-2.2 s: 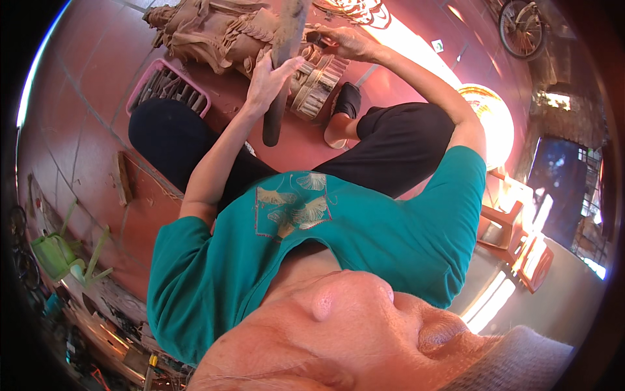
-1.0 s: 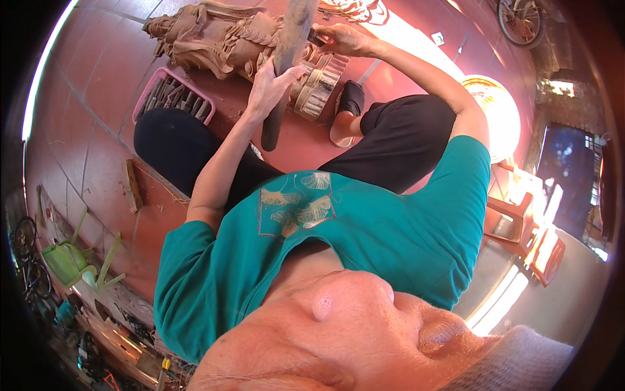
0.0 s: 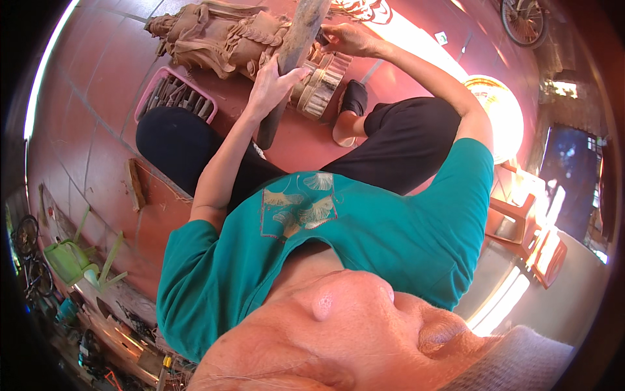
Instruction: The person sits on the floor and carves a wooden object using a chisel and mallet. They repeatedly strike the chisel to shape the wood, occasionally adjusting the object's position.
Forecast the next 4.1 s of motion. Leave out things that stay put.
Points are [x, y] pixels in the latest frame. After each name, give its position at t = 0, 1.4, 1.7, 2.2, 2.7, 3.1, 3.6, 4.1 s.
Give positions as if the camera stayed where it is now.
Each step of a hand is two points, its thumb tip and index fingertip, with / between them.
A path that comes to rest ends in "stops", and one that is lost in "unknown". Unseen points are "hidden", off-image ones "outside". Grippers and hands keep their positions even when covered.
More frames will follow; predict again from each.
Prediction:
small carving chisel: [321, 37] [328, 34] [328, 36] [320, 37] [320, 33] [329, 43] [337, 32] [333, 29]
left hand: [305, 67]/[294, 63] [307, 67]/[293, 60] [308, 71]/[292, 58] [298, 69]/[281, 56] [297, 72]/[280, 64] [312, 69]/[291, 52] stops
right hand: [322, 51]/[310, 34] [324, 46]/[318, 37] [325, 49]/[320, 37] [320, 51]/[315, 39] [318, 48]/[314, 36] [327, 51]/[323, 39] [332, 43]/[329, 34] [328, 43]/[324, 33]

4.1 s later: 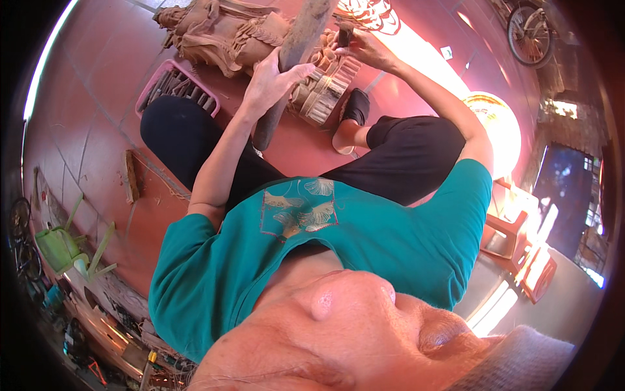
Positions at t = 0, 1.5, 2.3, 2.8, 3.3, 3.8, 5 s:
long wooden mallet: [290, 59] [312, 69] [314, 69] [313, 69] [307, 62] [302, 66] [299, 66]
small carving chisel: [343, 37] hidden [354, 52] [354, 57] hidden hidden hidden
left hand: [312, 67]/[298, 57] [325, 82]/[301, 66] [332, 85]/[304, 60] [332, 86]/[306, 64] [320, 75]/[303, 63] stops
right hand: [336, 50]/[333, 40] [335, 60]/[335, 53] [346, 62]/[340, 54] [333, 96]/[331, 87] [335, 73]/[338, 66] [333, 56]/[341, 51] [327, 72]/[335, 67]

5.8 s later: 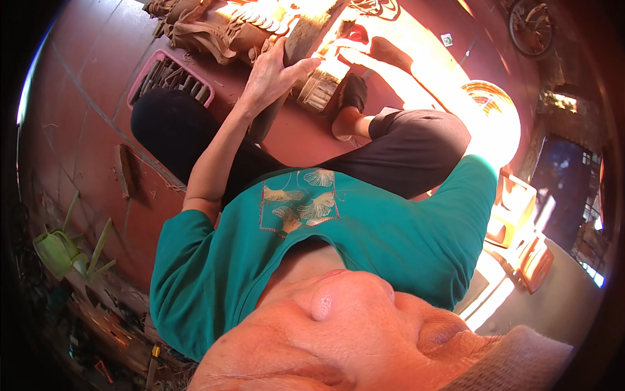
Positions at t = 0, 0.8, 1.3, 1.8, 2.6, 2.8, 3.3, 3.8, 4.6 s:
long wooden mallet: [292, 54] [305, 46] [279, 41] [278, 38] [285, 53] [285, 55] [284, 58] [286, 61] [292, 67]
small carving chisel: hidden hidden hidden hidden [333, 28] [335, 30] [327, 37] [321, 42] hidden
left hand: [319, 61]/[295, 42] [322, 66]/[295, 44] [294, 44]/[290, 45] [298, 33]/[290, 38] [309, 54]/[295, 51] [309, 56]/[294, 50] [309, 58]/[294, 53] [309, 64]/[292, 52] [311, 78]/[290, 59]
right hand: [330, 55]/[340, 51] [336, 54]/[345, 50] [356, 62]/[363, 58] [361, 56]/[366, 52] [333, 37]/[339, 34] [332, 42]/[341, 41] [331, 49]/[336, 45] [324, 57]/[335, 48] [319, 56]/[331, 49]

